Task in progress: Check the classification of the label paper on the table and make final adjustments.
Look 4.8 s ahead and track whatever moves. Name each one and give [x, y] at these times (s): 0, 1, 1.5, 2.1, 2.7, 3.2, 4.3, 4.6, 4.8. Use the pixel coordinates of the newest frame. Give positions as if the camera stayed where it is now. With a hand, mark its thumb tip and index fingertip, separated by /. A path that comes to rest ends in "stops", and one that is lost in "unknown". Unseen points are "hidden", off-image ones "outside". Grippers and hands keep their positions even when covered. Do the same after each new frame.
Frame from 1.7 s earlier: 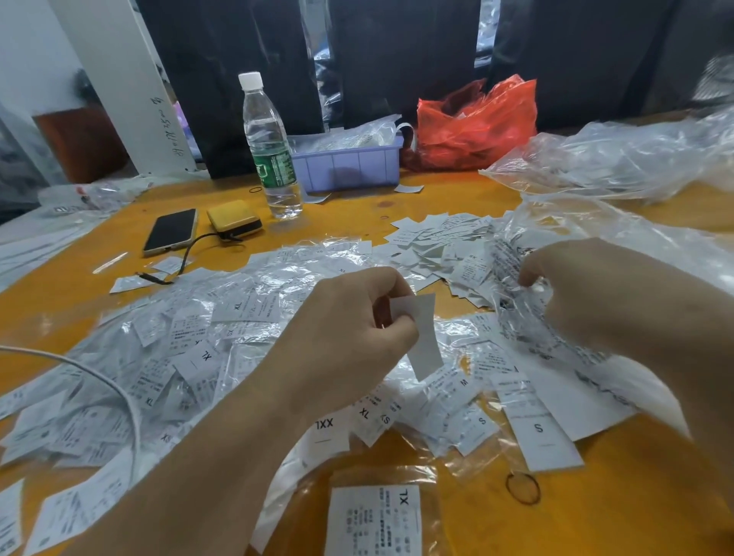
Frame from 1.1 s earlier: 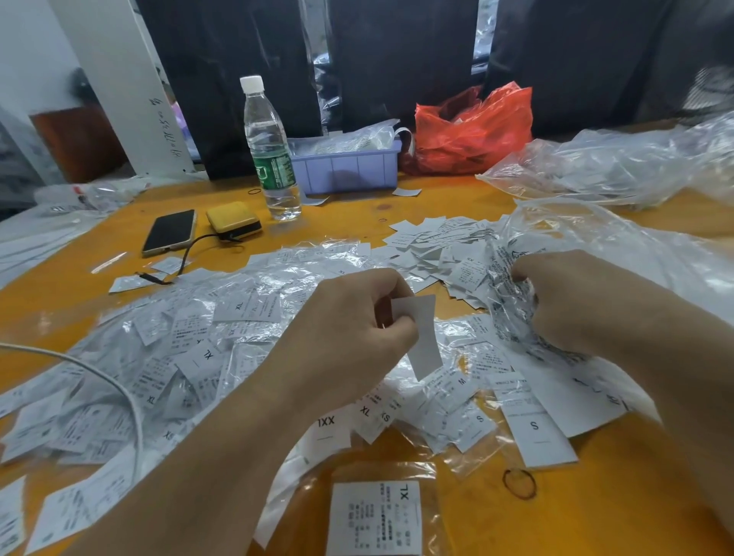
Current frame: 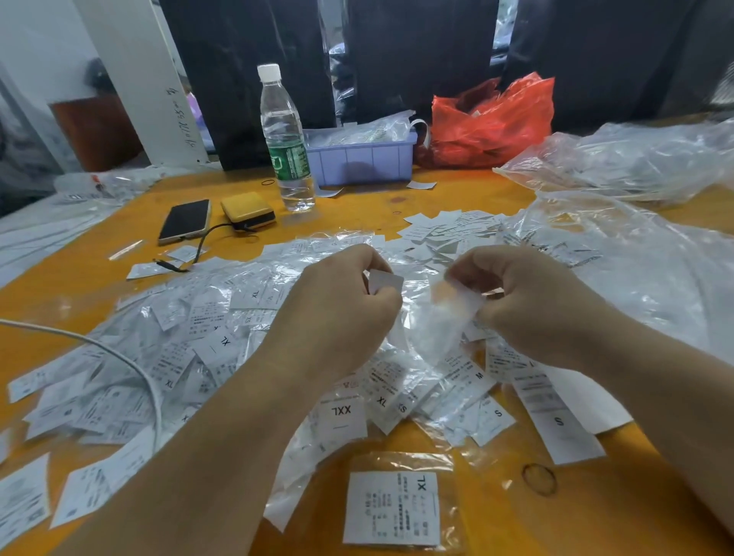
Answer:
long white printed label: [389, 300] [392, 300] [426, 318] [472, 289] [465, 292] [450, 263] [478, 225] [460, 246] [459, 244]
small clear plastic bag: [442, 321] [440, 321] hidden hidden [468, 391] [448, 329] [436, 274] [413, 280] [409, 281]
white size S label: [559, 422] [559, 422] [559, 422] [559, 422] [530, 380] [521, 380] stops
left hand: [384, 284]/[398, 281] [389, 280]/[402, 280] [452, 289]/[445, 236] [566, 431]/[497, 246] [501, 391]/[457, 244] [460, 288]/[456, 277] [440, 294]/[444, 263] [407, 257]/[415, 256] [392, 243]/[398, 257]
right hand: [478, 302]/[435, 279] [444, 288]/[444, 294] [447, 295]/[423, 281] [470, 266]/[473, 286] [478, 276]/[477, 287] [462, 266]/[457, 265] [483, 247]/[460, 236] [467, 270]/[443, 262] [469, 256]/[443, 252]

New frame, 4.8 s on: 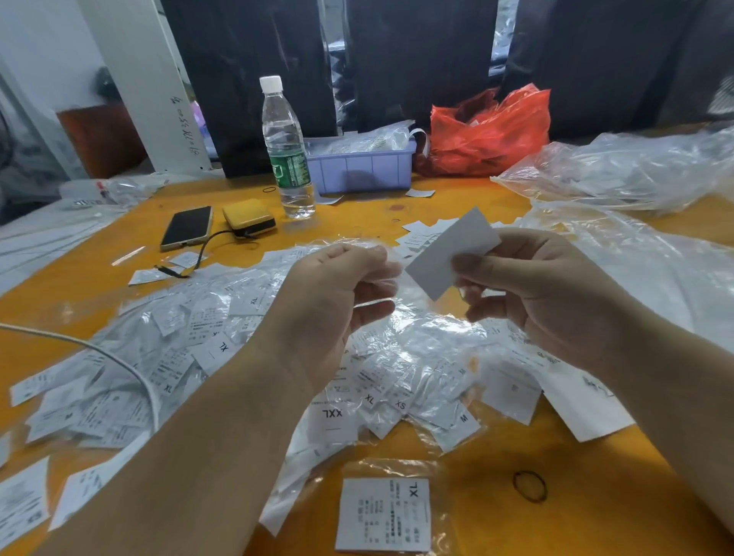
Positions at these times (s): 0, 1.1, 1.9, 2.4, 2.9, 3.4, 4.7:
long white printed label: [452, 253] [472, 238] [446, 230] [448, 225] [440, 239] [436, 249] [406, 309]
small clear plastic bag: [404, 289] [406, 299] [423, 286] [428, 291] [429, 297] [427, 305] [406, 312]
left hand: [387, 252]/[392, 265] [428, 268]/[422, 272] [458, 302]/[435, 263] [464, 309]/[438, 263] [454, 301]/[436, 266] [421, 280]/[427, 286] [417, 269]/[432, 288]
right hand: [461, 265]/[437, 261] [472, 255]/[462, 250] [452, 267]/[437, 275] [450, 263]/[431, 271] [447, 277]/[422, 285] [440, 287]/[416, 287] [429, 291]/[420, 295]

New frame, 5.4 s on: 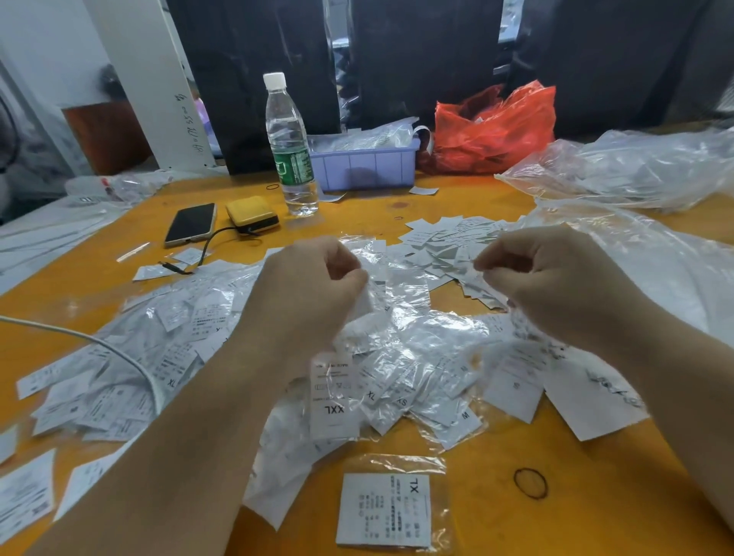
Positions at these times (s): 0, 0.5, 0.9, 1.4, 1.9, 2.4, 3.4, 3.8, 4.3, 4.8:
small clear plastic bag: hidden hidden [435, 348] [444, 314] [441, 310] [440, 317] [428, 308] [433, 308] [421, 291] [436, 280]
white size XS label: hidden hidden hidden hidden hidden [481, 298] [464, 318] [474, 304] [472, 309] [461, 329]
left hand: [367, 264]/[368, 268] [420, 312]/[414, 299] [434, 349]/[427, 338] [420, 299]/[425, 313] [417, 284]/[421, 311] [420, 285]/[424, 313] [426, 281]/[435, 305] [435, 292]/[441, 303] [421, 272]/[412, 290] [430, 267]/[426, 281]
right hand: [487, 263]/[468, 266] [497, 299]/[472, 268] [498, 299]/[475, 276] [491, 298]/[468, 276] [476, 301]/[500, 310] [472, 302]/[480, 303] [442, 324]/[414, 288] [452, 290]/[440, 291] [460, 300]/[431, 276] [435, 319]/[423, 307]

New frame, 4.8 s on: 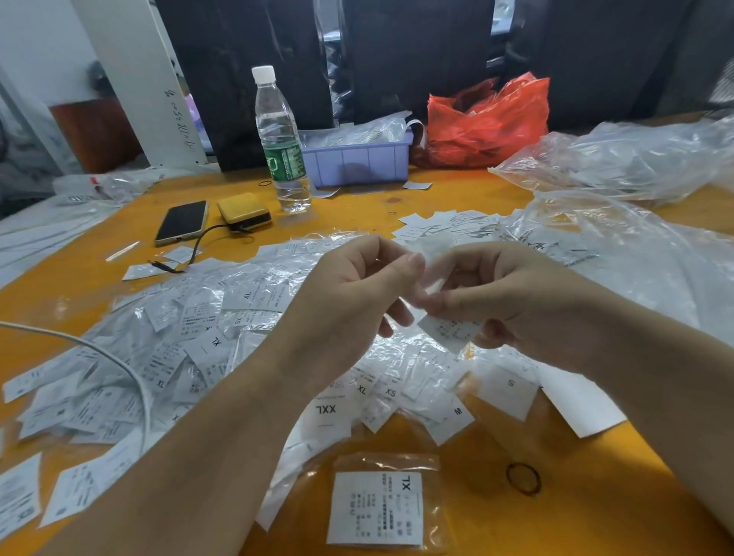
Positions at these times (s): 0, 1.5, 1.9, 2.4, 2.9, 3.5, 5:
small clear plastic bag: [427, 275] [420, 275] [410, 272] [408, 282] [426, 290] [438, 310] [439, 330]
white size XS label: [452, 324] [460, 309] [462, 287] [466, 292] [488, 231] [465, 252] [455, 257]
left hand: [421, 261]/[417, 276] [424, 278]/[425, 285] [399, 270]/[402, 268] [421, 276]/[411, 281] [421, 285]/[420, 289] [440, 313]/[425, 312] [459, 319]/[448, 327]
right hand: [426, 315]/[414, 302] [443, 297]/[419, 271] [460, 282]/[427, 236] [471, 300]/[439, 277] [483, 219]/[487, 217] [457, 251]/[461, 225] [448, 255]/[454, 234]

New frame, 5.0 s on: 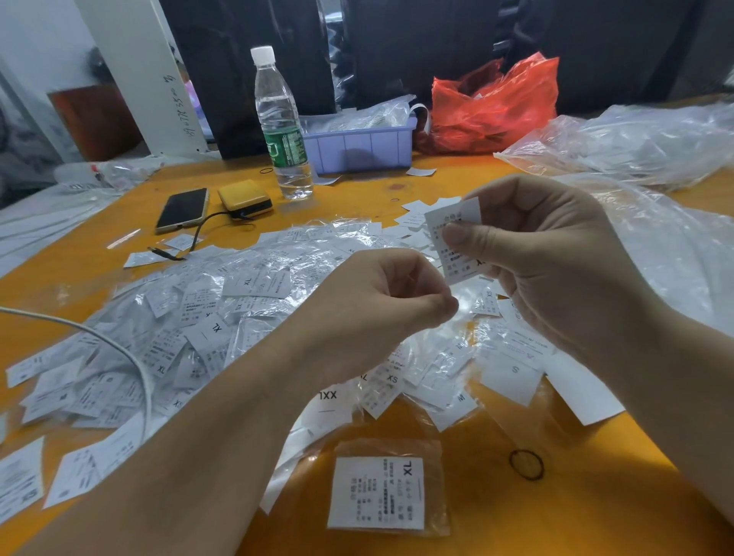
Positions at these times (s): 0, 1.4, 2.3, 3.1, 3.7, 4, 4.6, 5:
small clear plastic bag: [442, 315] [429, 295] [425, 287] [427, 284] [421, 282] [422, 274] stops
white size XS label: [459, 240] [438, 236] [450, 234] [441, 243] [431, 245] [443, 231] [459, 218] [456, 222]
left hand: [462, 304]/[451, 312] [434, 275]/[429, 280] [430, 271]/[417, 247] [446, 278]/[430, 243] [431, 265]/[411, 246] [412, 244]/[412, 257] [411, 239]/[415, 269] [409, 232]/[421, 274]
right hand: [452, 237]/[458, 216] [439, 265]/[435, 277] [468, 255]/[453, 261] [451, 258]/[448, 264] [435, 277]/[406, 270] [446, 254]/[421, 251] [453, 233]/[436, 230] [451, 239]/[433, 237]

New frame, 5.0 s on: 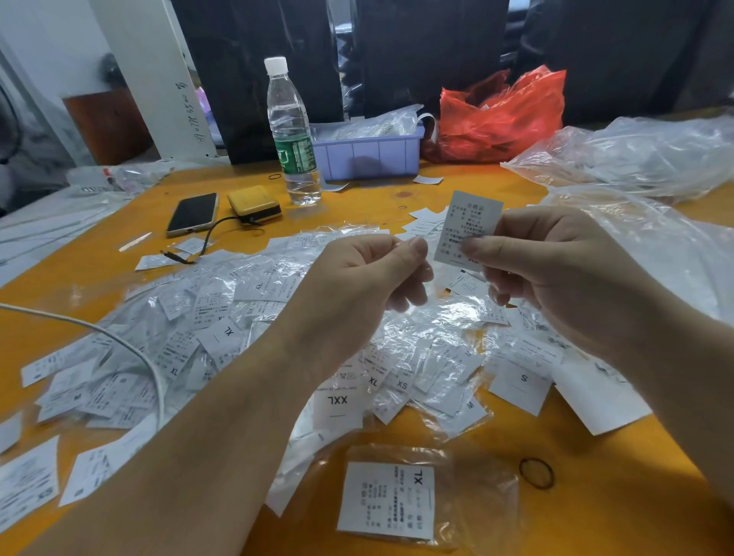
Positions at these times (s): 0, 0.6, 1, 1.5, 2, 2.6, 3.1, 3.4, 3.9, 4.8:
small clear plastic bag: [436, 280] [440, 280] [447, 273] [452, 275] [448, 276] [449, 276] [444, 276] [440, 284] [439, 287] [444, 290]
white size XS label: [468, 232] [463, 238] [494, 209] [472, 227] [470, 232] [473, 226] [479, 222] [466, 234] [477, 219] [470, 228]
left hand: [421, 241]/[433, 281] [422, 238]/[437, 281] [423, 245]/[433, 277] [431, 259]/[438, 272] [427, 257]/[437, 268] [430, 260]/[442, 268] [406, 273]/[439, 271] [400, 274]/[434, 275] [439, 259]/[433, 276] [439, 266]/[442, 283]
right hand: [463, 248]/[444, 245] [461, 254]/[441, 255] [486, 224]/[471, 230] [466, 245]/[451, 250] [470, 250]/[450, 252] [465, 242]/[449, 243] [472, 237]/[458, 236] [461, 247]/[443, 240] [470, 236]/[451, 233] [464, 233]/[447, 226]

